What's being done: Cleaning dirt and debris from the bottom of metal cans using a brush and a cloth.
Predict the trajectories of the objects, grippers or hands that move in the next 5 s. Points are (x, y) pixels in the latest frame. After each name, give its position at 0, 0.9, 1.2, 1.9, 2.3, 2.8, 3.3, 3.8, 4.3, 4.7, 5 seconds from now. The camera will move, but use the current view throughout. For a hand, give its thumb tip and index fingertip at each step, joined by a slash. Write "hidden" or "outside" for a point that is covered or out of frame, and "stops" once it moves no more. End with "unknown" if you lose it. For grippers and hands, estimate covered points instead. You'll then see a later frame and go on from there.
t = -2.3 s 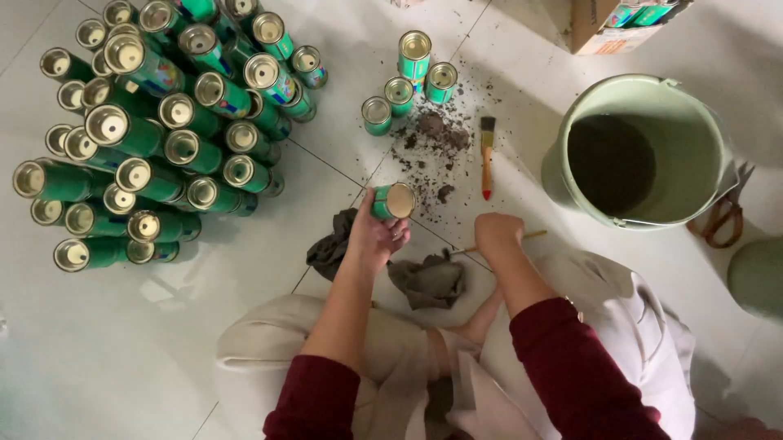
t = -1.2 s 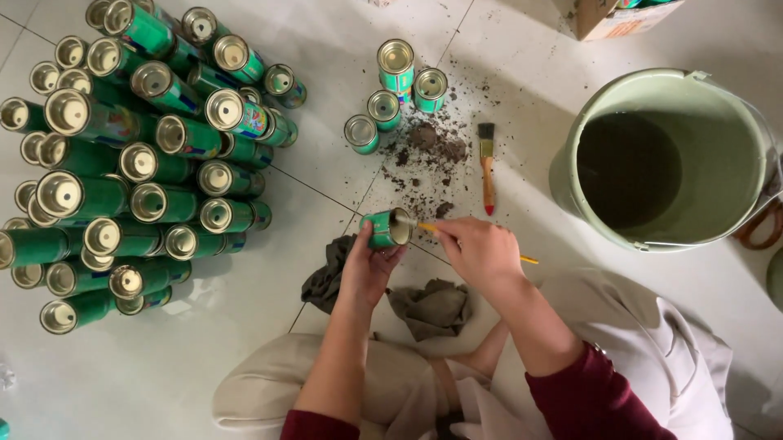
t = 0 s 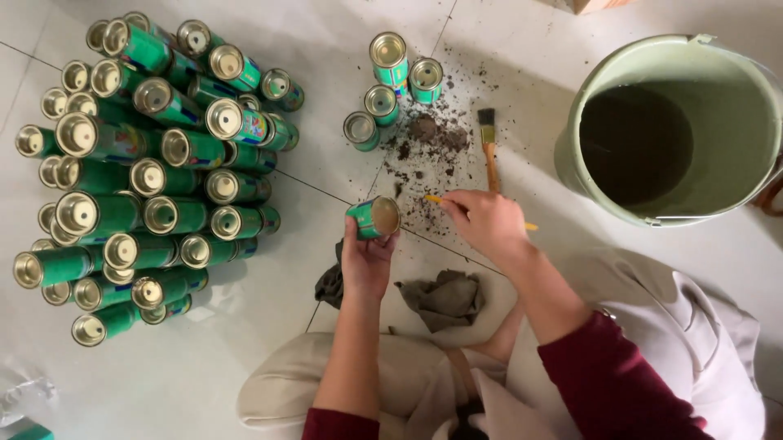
small green metal can: (373, 218) (379, 219) (380, 215) (383, 216) (382, 223) (397, 227) stops
thin yellow-handled brush: (469, 209) (554, 220) (511, 225) (451, 216) (437, 208) (456, 221) (477, 224) (491, 236) (495, 240) (481, 231) (477, 231)
left hand: (349, 216)/(376, 215) (355, 217)/(378, 212) (371, 220)/(371, 205) (397, 227)/(362, 204) (399, 228)/(338, 189) (406, 238)/(369, 196) (402, 239)/(370, 199) (402, 240)/(366, 200) (400, 237)/(355, 196) stops
right hand: (446, 202)/(447, 199) (434, 231)/(426, 230) (444, 216)/(454, 234) (439, 219)/(433, 220) (442, 198)/(443, 194) (447, 224)/(462, 246) (459, 228)/(466, 252) (461, 236)/(473, 256) (453, 234)/(454, 254) (457, 232)/(462, 250) (459, 226)/(462, 237)

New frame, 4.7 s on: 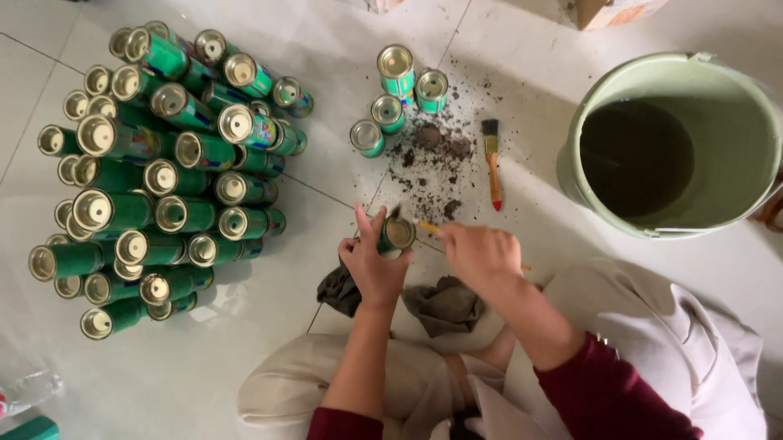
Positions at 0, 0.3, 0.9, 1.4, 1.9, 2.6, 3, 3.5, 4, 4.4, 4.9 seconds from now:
small green metal can: (395, 235) (393, 235) (393, 234) (392, 233) (398, 236) (399, 237) (395, 235) (379, 236) (386, 236) hidden hidden
thin yellow-handled brush: (461, 240) (468, 239) (473, 244) (471, 246) (454, 255) (458, 243) (520, 256) (513, 267) stops
dark grey cloth: (338, 287) (338, 287) (338, 287) (338, 287) (338, 287) (338, 287) (338, 287) (330, 301) (411, 264) (381, 254) (395, 264)
left hand: (404, 248)/(360, 208) (404, 248)/(359, 206) (402, 245)/(355, 205) (403, 245)/(351, 207) (409, 250)/(359, 210) (407, 250)/(364, 210) (411, 243)/(364, 205) (392, 236)/(351, 213) (363, 222)/(382, 227) (390, 233)/(414, 237) (380, 242)/(408, 244)
right hand: (455, 241)/(461, 260) (458, 236)/(461, 247) (469, 239)/(485, 268) (467, 244)/(482, 270) (448, 252)/(469, 279) (454, 242)/(459, 265) (514, 257)/(517, 262) (378, 303)/(385, 300) (440, 279)/(447, 259) (405, 251)/(398, 220) (391, 241)/(405, 241)

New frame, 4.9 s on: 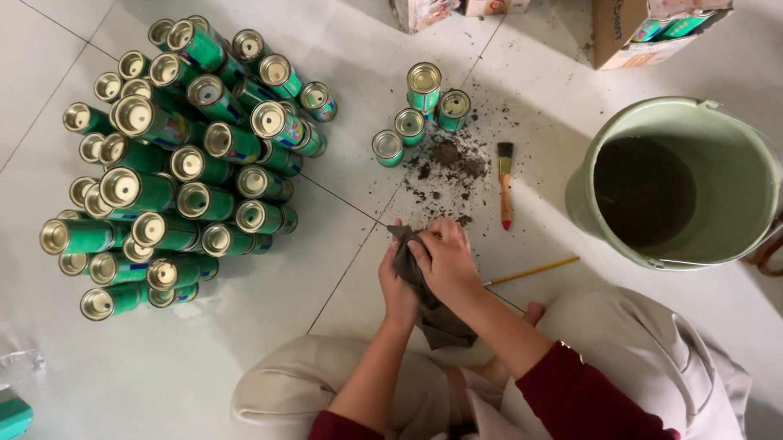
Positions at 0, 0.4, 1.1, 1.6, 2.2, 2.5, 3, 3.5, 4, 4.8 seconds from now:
dark grey cloth: (415, 263) (412, 266) (433, 233) (394, 254) (412, 257) (422, 247) (398, 244) (403, 241) (411, 257) (398, 270)
left hand: (401, 241)/(426, 246) (390, 238)/(428, 256) (386, 220)/(398, 224) (381, 245)/(399, 249) (400, 243)/(416, 236) (418, 250)/(406, 220) (380, 238)/(408, 228) (414, 242)/(403, 224) (407, 242)/(403, 230) (393, 248)/(397, 261)
right hand: (408, 242)/(420, 244) (414, 241)/(434, 246) (441, 230)/(457, 235) (389, 289)/(400, 216) (413, 258)/(409, 236) (436, 242)/(420, 218) (390, 270)/(419, 222) (418, 246)/(423, 227) (473, 221)/(436, 220) (431, 299)/(417, 252)

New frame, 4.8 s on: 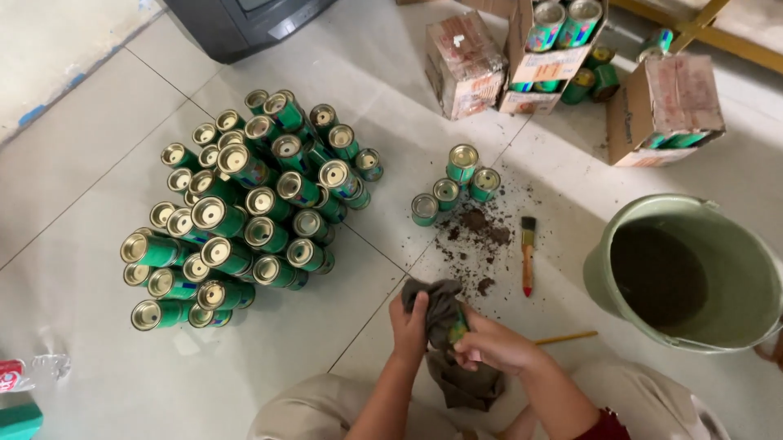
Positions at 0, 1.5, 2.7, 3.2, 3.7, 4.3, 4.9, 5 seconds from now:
small green metal can: (458, 328) (482, 282) (448, 290) (442, 299) (443, 298) (445, 291) (439, 292) (447, 295)
dark grey cloth: (433, 308) (415, 279) (481, 270) (459, 294) (458, 292) (481, 276) (460, 291) (471, 289)
left hand: (425, 292)/(425, 306) (426, 277)/(397, 268) (469, 306)/(449, 266) (453, 298)/(453, 275) (459, 301)/(447, 274) (461, 297)/(438, 267) (451, 292)/(439, 268) (453, 303)/(447, 272)
right hand: (455, 345)/(443, 301) (493, 294)/(479, 267) (504, 296)/(500, 291) (433, 287)/(459, 269) (437, 315)/(462, 279) (501, 260)/(480, 256) (462, 309)/(446, 303) (472, 303)/(465, 303)

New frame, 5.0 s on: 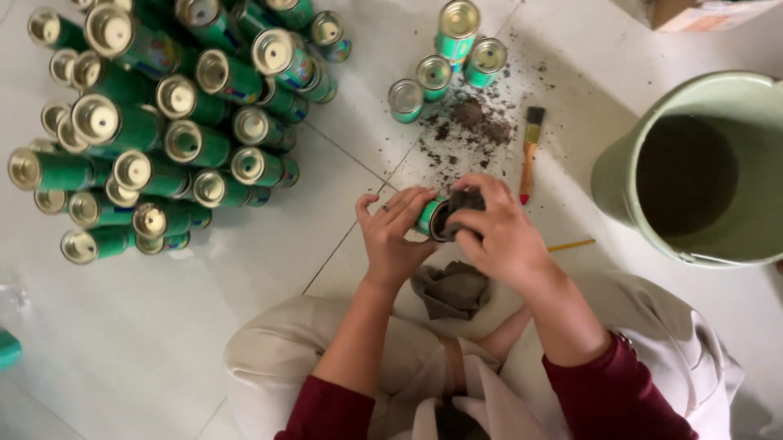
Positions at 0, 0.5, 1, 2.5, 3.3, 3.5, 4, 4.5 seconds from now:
small green metal can: (434, 218) (433, 214) (451, 231) (394, 195) (411, 260) (414, 256) (429, 252) (442, 249)
dark grey cloth: (464, 210) (453, 201) (447, 198) (414, 234) (365, 282) stops
light grey-beige cloth: (450, 288) (450, 288) (450, 288) (450, 288) (449, 300) (500, 292) (452, 244) (471, 239)
left hand: (441, 226)/(434, 191) (449, 226)/(430, 185) (458, 251)/(454, 206) (368, 190)/(415, 184) (429, 265)/(403, 257) (423, 252)/(413, 250) (453, 232)/(458, 224) (436, 233)/(464, 232)
right hand: (463, 226)/(455, 225) (459, 192)/(431, 201) (473, 181)/(443, 201) (446, 258)/(423, 242) (451, 300)/(451, 283) (502, 279)/(499, 241) (460, 249)/(493, 200) (492, 221)/(487, 244)

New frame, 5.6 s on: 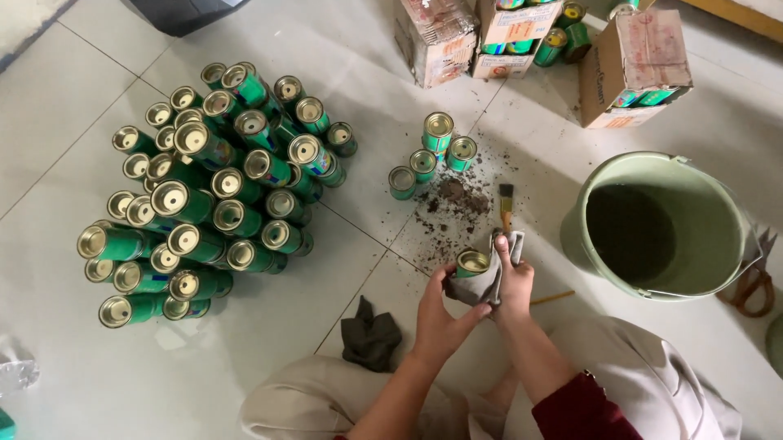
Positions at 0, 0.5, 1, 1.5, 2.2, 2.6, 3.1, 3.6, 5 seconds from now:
small green metal can: (470, 266) (455, 270) (445, 266) (447, 275) (463, 269) (447, 276) (435, 286) (451, 284) (439, 326)
light grey-beige cloth: (485, 276) (482, 266) (453, 267) (454, 282) (488, 278) (519, 262) (452, 259) (510, 252) (466, 338)
left hand: (492, 310)/(454, 264) (471, 292)/(445, 268) (435, 267)/(444, 282) (444, 289)/(427, 278) (474, 287)/(462, 262) (436, 275)/(448, 257) (461, 284)/(433, 252) (466, 309)/(448, 266) (458, 334)/(433, 305)
right hand: (488, 235)/(491, 265) (490, 233)/(484, 250) (472, 248)/(466, 228) (476, 249)/(475, 266) (514, 239)/(508, 261) (565, 224)/(523, 218) (447, 282)/(449, 247) (521, 251)/(510, 246) (448, 303)/(450, 307)

